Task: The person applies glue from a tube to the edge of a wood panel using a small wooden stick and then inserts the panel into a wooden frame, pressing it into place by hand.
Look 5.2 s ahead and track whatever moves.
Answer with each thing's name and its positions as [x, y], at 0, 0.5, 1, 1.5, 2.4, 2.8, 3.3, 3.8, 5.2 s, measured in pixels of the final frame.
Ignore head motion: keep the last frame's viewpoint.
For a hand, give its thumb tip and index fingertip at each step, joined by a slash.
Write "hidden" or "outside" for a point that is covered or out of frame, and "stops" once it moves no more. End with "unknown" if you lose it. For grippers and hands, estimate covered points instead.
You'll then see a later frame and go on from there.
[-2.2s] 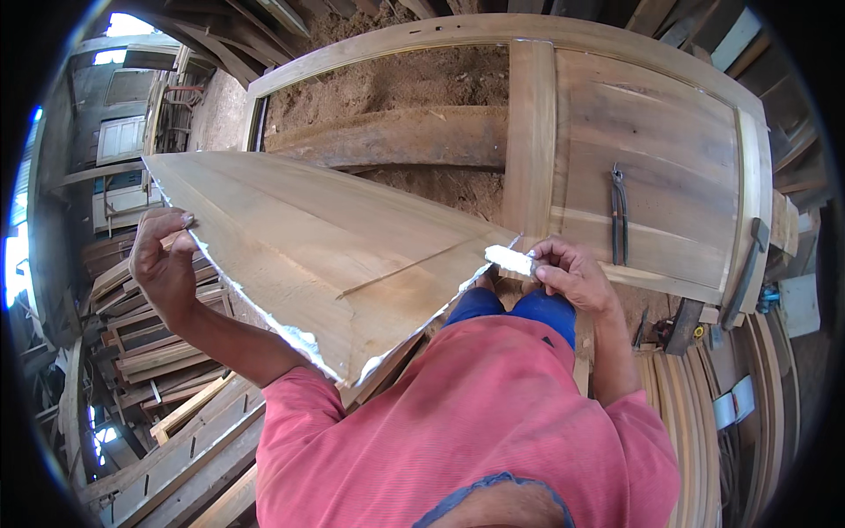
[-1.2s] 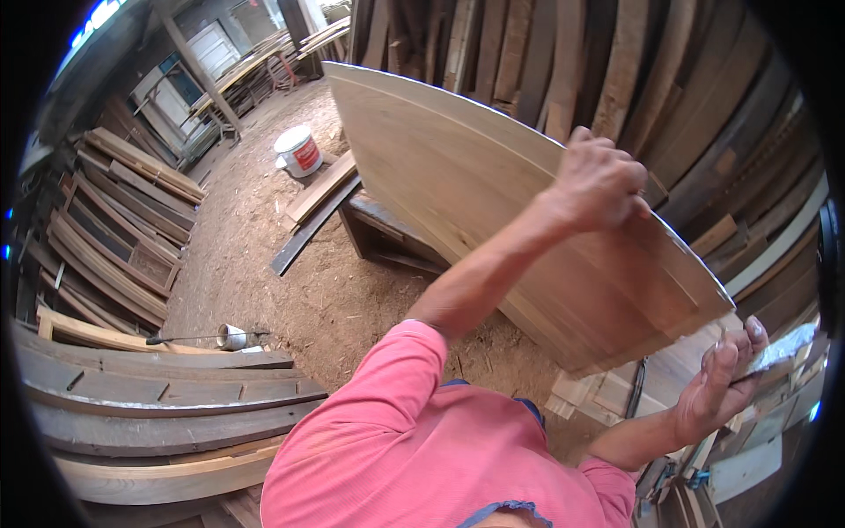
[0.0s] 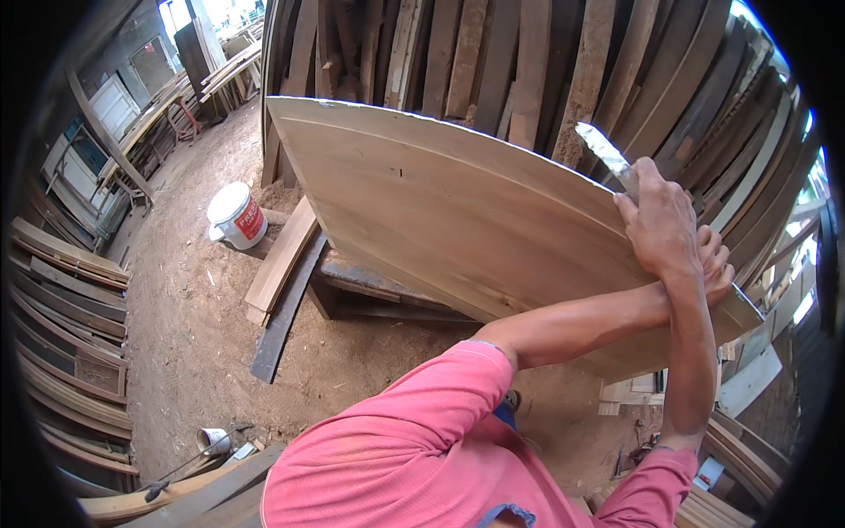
large wooden panel: [495, 224] [456, 224] [385, 205] [388, 203] [288, 165] [278, 166] [294, 178] [335, 171] [303, 169]
flat glue spreader stick: [610, 158] [616, 171] [662, 186] [515, 168] [240, 204] [235, 206] [251, 207] [289, 213] [284, 134]
left hand: [713, 280]/[707, 273] [544, 338]/[562, 310] [273, 112]/[259, 96] [279, 102]/[281, 101] [290, 105]/[289, 101] [282, 109]/[283, 106] [292, 100]/[297, 95] [288, 97]/[291, 97] [289, 102]/[304, 96]
right hand: [626, 197]/[640, 180] [626, 209]/[643, 192] [654, 221]/[669, 213] [487, 211]/[514, 200] [240, 200]/[243, 200] [234, 206]/[238, 202] [255, 216]/[258, 210] [288, 226]/[291, 223] [279, 150]/[282, 152]

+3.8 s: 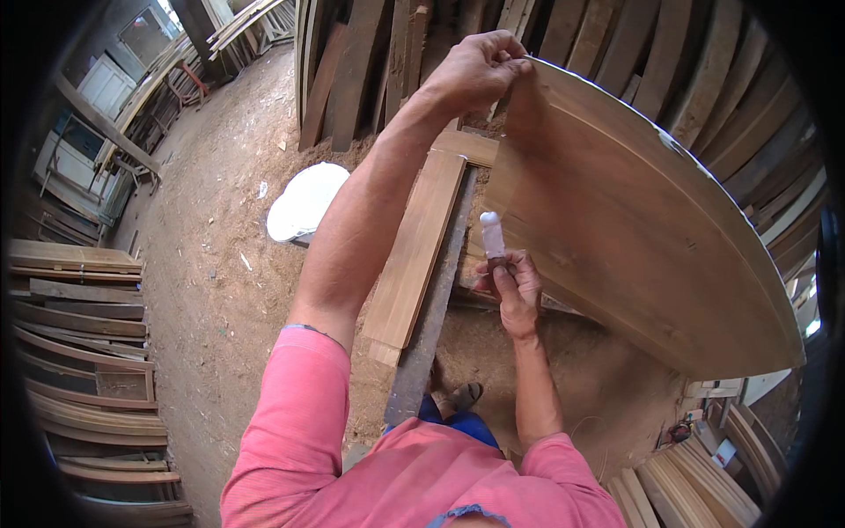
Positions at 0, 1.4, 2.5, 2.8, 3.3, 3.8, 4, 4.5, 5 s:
large wooden panel: [634, 231] [635, 241] [626, 222] [626, 221] [624, 215] [621, 218] [620, 215] [612, 208] [602, 204]
flat glue spreader stick: [494, 244] [521, 129] [521, 160] [509, 147] [505, 148] [502, 172] [503, 184] [497, 196] [494, 208]
left hand: [526, 66]/[523, 67] [551, 84]/[559, 79] [542, 83]/[575, 80] [555, 82]/[564, 75] [555, 82]/[564, 75] [557, 82]/[565, 77] [544, 80]/[563, 77] [542, 74]/[559, 76] [536, 64]/[551, 73]
right hand: [499, 267]/[497, 259] [512, 156]/[513, 158] [512, 183]/[512, 184] [499, 169]/[499, 169] [492, 170]/[494, 164] [491, 197]/[492, 188] [489, 208]/[488, 198] [488, 218]/[484, 207] [486, 234]/[482, 223]

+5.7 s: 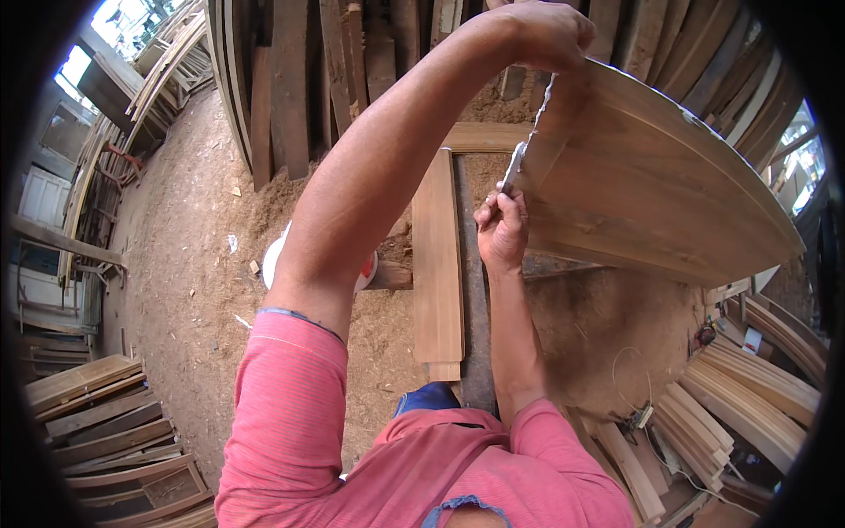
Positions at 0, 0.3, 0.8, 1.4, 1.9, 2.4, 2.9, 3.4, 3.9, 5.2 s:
large wooden panel: [647, 185] [644, 185] [639, 184] [639, 183] [638, 185] [638, 184] [629, 179] [624, 178] [621, 176] [604, 181]
flat glue spreader stick: [512, 173] [509, 198] [510, 208] [501, 221] [495, 229] [498, 236] [497, 238] [490, 244] [494, 251] [497, 258]
left hand: [561, 52]/[572, 56] [565, 54]/[580, 57] [562, 52]/[577, 55] [565, 52]/[576, 56] [569, 51]/[579, 55] [573, 51]/[581, 54] [558, 46]/[566, 50] [556, 48]/[563, 54] [561, 58]/[570, 51] [571, 72]/[579, 49]
right hand: [501, 196]/[501, 188] [509, 220]/[505, 213] [514, 225]/[503, 221] [505, 235]/[493, 234] [498, 244]/[489, 242] [500, 250]/[504, 248] [495, 249]/[499, 250] [487, 258]/[491, 257] [490, 262]/[494, 260] [507, 268]/[505, 267]

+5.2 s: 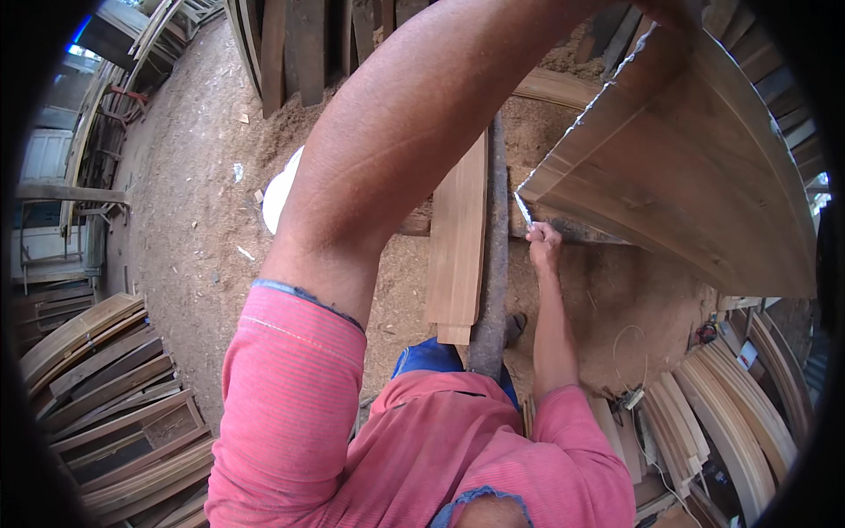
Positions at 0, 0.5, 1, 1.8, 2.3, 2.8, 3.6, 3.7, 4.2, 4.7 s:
flat glue spreader stick: [524, 213] [523, 216] [536, 177] [520, 212] [531, 210] [524, 208] [527, 211] [530, 200] [567, 152] [561, 190]
left hand: [676, 35]/[683, 13] [678, 37]/[682, 14] [670, 36]/[683, 14] [670, 21]/[683, 8] [665, 20]/[675, 2] [665, 21]/[674, 1] [665, 23]/[679, 8] [670, 26]/[680, 9] [662, 30]/[679, 9] [669, 48]/[689, 14]
right hand: [533, 226]/[531, 224] [527, 228]/[527, 226] [525, 192]/[530, 192] [517, 224]/[521, 223] [539, 226]/[542, 220] [536, 221]/[537, 214] [533, 223]/[537, 218] [532, 218]/[536, 216] [566, 175]/[565, 172] [563, 207]/[559, 204]

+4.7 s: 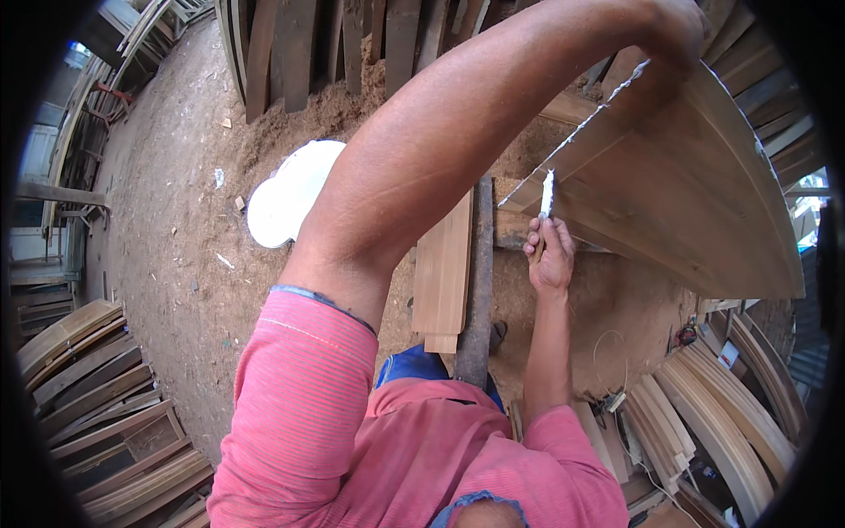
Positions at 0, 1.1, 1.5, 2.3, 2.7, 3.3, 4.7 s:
large wooden panel: [680, 195] [671, 187] [668, 184] [691, 194] [695, 196] [689, 194] [637, 156]
flat glue spreader stick: [547, 202] [516, 194] [529, 202] [592, 138] [601, 130] [561, 183] [530, 233]
right hand: [549, 218]/[544, 215] [522, 208]/[513, 208] [533, 221]/[525, 219] [594, 165]/[588, 156] [604, 158]/[599, 148] [568, 209]/[563, 203] [533, 243]/[533, 237]

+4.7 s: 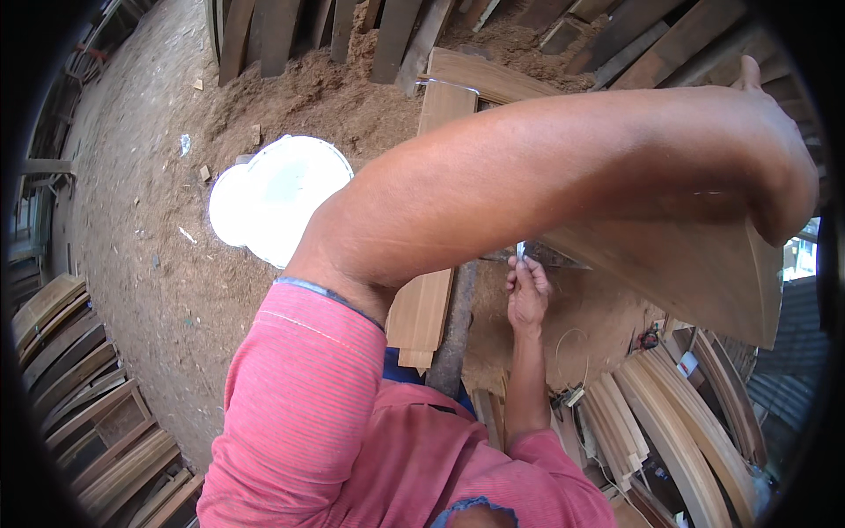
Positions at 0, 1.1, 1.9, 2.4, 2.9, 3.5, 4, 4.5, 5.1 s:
large wooden panel: [680, 251] [679, 250] [672, 280] [701, 295] [716, 292] [703, 280] [667, 270] [657, 278] hidden
flat glue spreader stick: [520, 252] [494, 254] [499, 251] [505, 248] [795, 336] [785, 235] [808, 303] [806, 359] hidden
left hand: [727, 197]/[744, 186] [732, 208]/[748, 190] [758, 227]/[767, 207] [750, 210]/[754, 204] [759, 206]/[758, 204] [756, 236]/[750, 195] [471, 187]/[476, 155] [451, 238]/[457, 226] [273, 305]/[292, 302]
right hand: [522, 264]/[522, 256] [500, 254]/[493, 250] [477, 278]/[470, 265] [515, 285]/[509, 264] [776, 315]/[788, 312] [769, 272]/[778, 268] [774, 302]/[777, 299] [773, 338]/[778, 325] unknown

